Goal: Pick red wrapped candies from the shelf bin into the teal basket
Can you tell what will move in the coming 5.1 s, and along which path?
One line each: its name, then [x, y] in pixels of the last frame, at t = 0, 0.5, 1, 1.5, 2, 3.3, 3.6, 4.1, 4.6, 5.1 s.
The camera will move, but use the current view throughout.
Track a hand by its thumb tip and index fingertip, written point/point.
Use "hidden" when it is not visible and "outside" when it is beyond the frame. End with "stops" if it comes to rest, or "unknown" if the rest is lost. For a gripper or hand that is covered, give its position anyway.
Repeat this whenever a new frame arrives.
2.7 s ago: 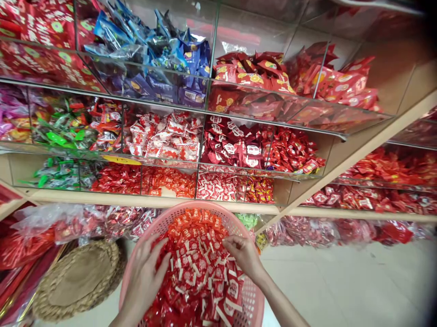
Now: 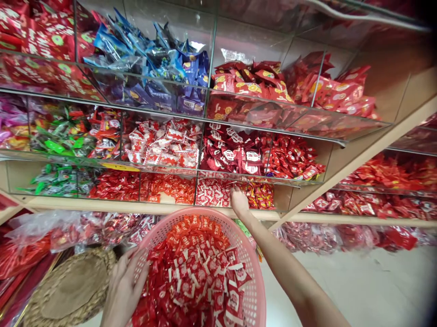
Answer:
pink plastic basket of candies: [195, 282] [192, 276] [190, 280] [192, 281] [193, 269] [193, 286] [195, 281] [199, 271] [198, 271] [193, 280]
left hand: [147, 267]/[147, 252] [143, 270]/[146, 256] [156, 264]/[159, 251] [187, 266]/[191, 253] [210, 273]/[214, 258] [211, 257]/[209, 258] [211, 251]/[210, 249] [150, 247]/[151, 238] [148, 253]/[149, 245] [148, 253]/[149, 245]

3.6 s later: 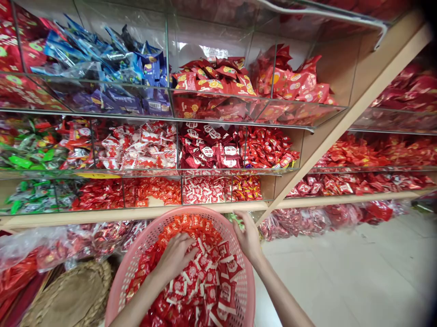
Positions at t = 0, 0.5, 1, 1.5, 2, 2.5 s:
pink plastic basket of candies: [182, 278] [188, 268] [188, 269] [183, 278] [177, 290] [178, 292]
left hand: [197, 247]/[198, 245] [137, 252]/[138, 243] [135, 258]/[137, 251] [135, 258]/[137, 251] [191, 271]/[191, 249] [167, 278]/[171, 260]
right hand: [235, 221]/[232, 214] [215, 201]/[208, 190] [215, 201]/[210, 195] [212, 194]/[212, 193] [194, 251]/[199, 253] [206, 257]/[215, 267]

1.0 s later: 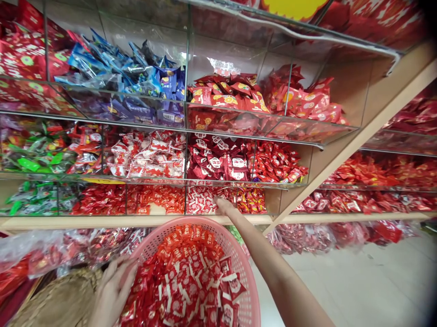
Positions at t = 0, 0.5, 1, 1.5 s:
pink plastic basket of candies: [189, 286] [183, 296] [179, 314] [179, 315]
left hand: [134, 272]/[137, 262] [134, 271]/[136, 263] [195, 292]/[195, 266] [167, 297]/[172, 277]
right hand: [219, 212]/[214, 205] [217, 205]/[217, 203] [199, 270]/[204, 271] [211, 277]/[220, 288]

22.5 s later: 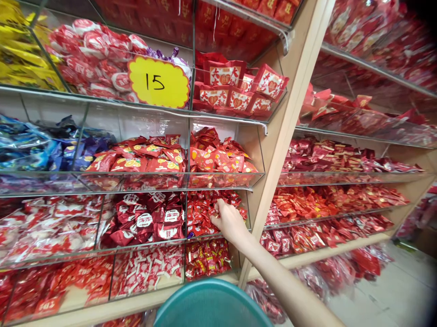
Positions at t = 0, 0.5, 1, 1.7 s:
handful of red wrapped candies: [214, 211] [214, 211] [216, 213] [230, 223]
right hand: [214, 216]/[217, 211] [217, 222]/[216, 213] [219, 221]/[218, 213] [227, 228]/[229, 221]

